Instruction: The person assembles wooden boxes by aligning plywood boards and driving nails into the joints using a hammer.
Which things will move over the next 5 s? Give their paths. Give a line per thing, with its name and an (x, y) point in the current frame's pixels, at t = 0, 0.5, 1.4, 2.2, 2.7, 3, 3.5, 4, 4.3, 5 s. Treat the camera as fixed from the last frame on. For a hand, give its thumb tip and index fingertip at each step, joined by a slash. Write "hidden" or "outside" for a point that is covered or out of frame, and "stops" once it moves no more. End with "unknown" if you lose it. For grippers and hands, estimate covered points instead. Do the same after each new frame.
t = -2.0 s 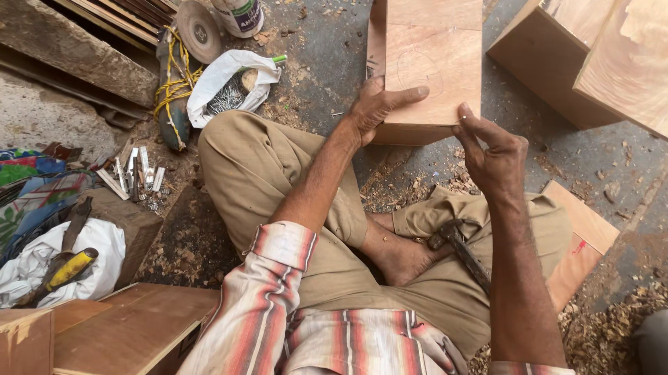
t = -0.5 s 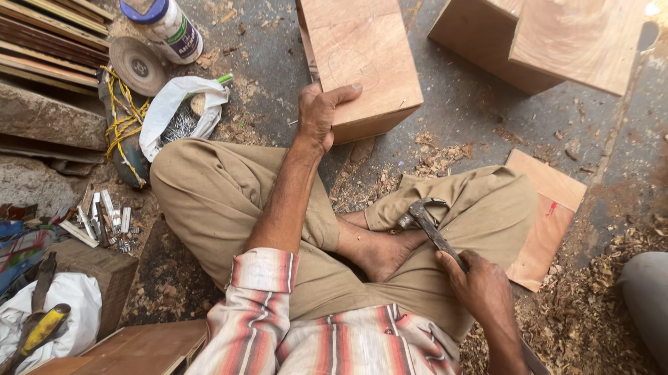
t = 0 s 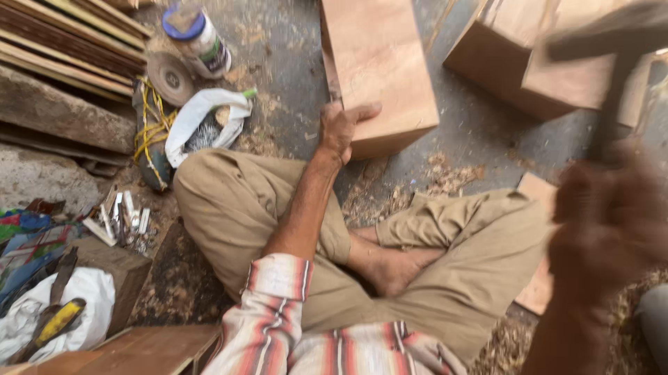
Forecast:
claw hammer: (616, 99) (525, 86) (463, 152) (455, 212) (461, 208) (458, 212) (459, 220) (459, 221) (453, 212) (461, 157)
small steel nail: hidden hidden hidden hidden hidden hidden hidden hidden (355, 111) (377, 126)
left hand: (374, 106)/(365, 101) (371, 104)/(365, 101) (374, 98)/(370, 92) (207, 120)/(199, 111) (309, 122)/(313, 125) (303, 134)/(302, 133) (303, 126)/(304, 132) (304, 122)/(305, 114) (347, 111)/(342, 94) (373, 127)/(371, 113)
right hand: (525, 172)/(539, 151) (517, 145)/(528, 133) (466, 168)/(471, 160) (455, 234)/(458, 233) (459, 232)/(464, 231) (455, 235)/(463, 234) (455, 241)/(463, 241) (452, 243)/(462, 243) (447, 237)/(453, 239) (450, 190)/(469, 173)

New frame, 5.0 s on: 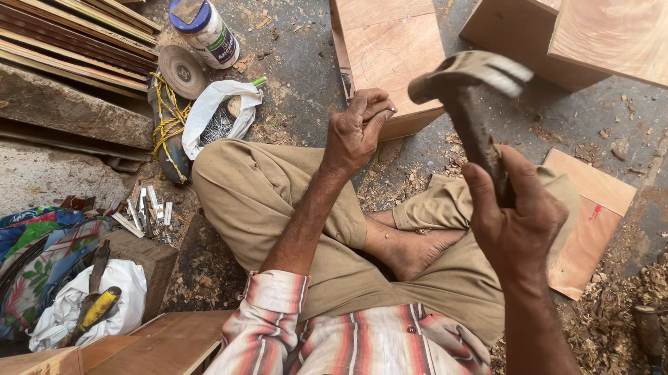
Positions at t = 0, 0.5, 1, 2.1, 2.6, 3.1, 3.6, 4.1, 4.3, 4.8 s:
open plywood box frame: (388, 60) (388, 60) (386, 63) (389, 60) (390, 57) (384, 61) (382, 61) (337, 64) (335, 65) (367, 75)
claw hammer: (478, 135) (436, 140) (436, 134) (426, 154) (437, 140) (466, 117) (487, 173) (512, 240) stops
left hand: (388, 111)/(385, 96) (378, 108)/(380, 97) (378, 68)/(354, 73) (381, 84)/(377, 90) (383, 76)/(377, 92) (379, 78)/(378, 88) (366, 91)/(360, 110) (268, 109)/(279, 121) (273, 109)/(288, 126) (345, 136)/(349, 142)
right hand: (468, 172)/(489, 153) (436, 162)/(451, 157) (438, 157)/(453, 153) (434, 167)/(451, 152) (437, 166)/(454, 149) (454, 161)/(473, 140) (491, 201)/(499, 208) (497, 252)/(528, 270) (494, 252)/(527, 264) (491, 250)/(527, 260)

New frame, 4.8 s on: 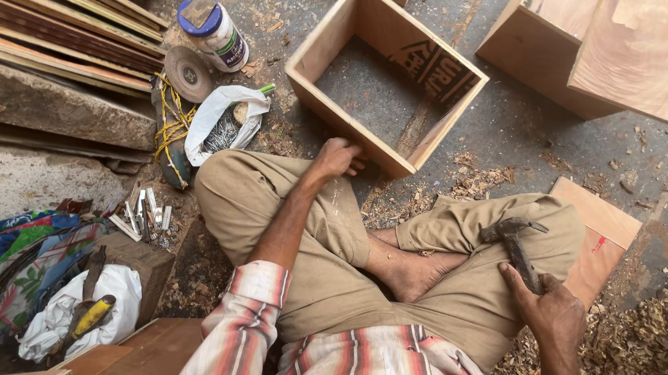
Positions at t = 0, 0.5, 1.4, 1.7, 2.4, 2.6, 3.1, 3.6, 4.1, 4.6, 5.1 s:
open plywood box frame: (384, 83) (390, 84) (390, 84) (390, 84) (390, 84) (390, 84) (390, 75) (396, 81) (399, 101) (403, 98) (396, 96)
claw hammer: (521, 258) (522, 256) (530, 261) (529, 256) (538, 314) (511, 330) (521, 328) stops
left hand: (358, 144)/(362, 150) (384, 185)/(387, 176) (448, 271)/(449, 222) (445, 267)/(443, 220) (421, 228)/(427, 200) (385, 157)/(386, 125) (378, 145)/(360, 115) (390, 151)/(365, 128) (395, 165)/(368, 140) stops
right hand: (503, 269)/(540, 281) (505, 264)/(538, 284) (520, 264)/(540, 286) (520, 263)/(533, 282) (524, 312)/(514, 333) (495, 329)/(486, 355) (534, 252)/(536, 255) (449, 197)/(456, 204) (440, 169)/(447, 159) (441, 165)/(442, 163) (424, 148)/(447, 140)

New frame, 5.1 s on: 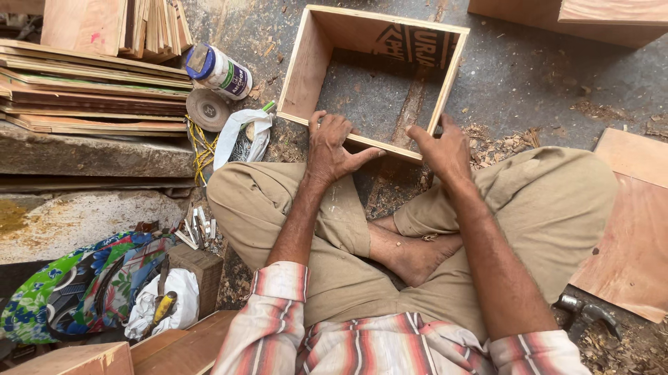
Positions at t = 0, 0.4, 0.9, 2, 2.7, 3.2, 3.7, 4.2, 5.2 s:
open plywood box frame: (373, 83) (373, 83) (354, 53) (320, 51) (325, 54) stops
left hand: (383, 155)/(354, 137) (380, 153)/(351, 122) (329, 142)/(330, 120) (302, 102)/(303, 106) (315, 113)/(317, 102) (316, 115)/(317, 104) (315, 111)/(315, 104) (316, 111)/(315, 104) (312, 107)/(319, 100)
right hand: (411, 132)/(447, 114) (419, 141)/(440, 120) (395, 146)/(389, 135) (423, 134)/(422, 138) (366, 169)/(387, 123) (371, 172)/(373, 162) (375, 166)/(378, 157) (377, 164)/(379, 152) (399, 153)/(403, 145)

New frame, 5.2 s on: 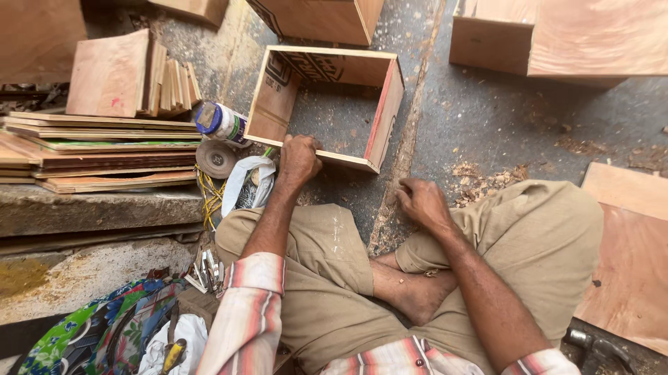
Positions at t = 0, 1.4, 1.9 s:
open plywood box frame: (325, 108) (381, 93) (400, 108)
left hand: (314, 157)/(320, 150) (303, 144)/(315, 153) (328, 152)/(333, 151)
right hand: (396, 193)/(400, 185) (449, 94)/(464, 87) (492, 149)/(496, 141)

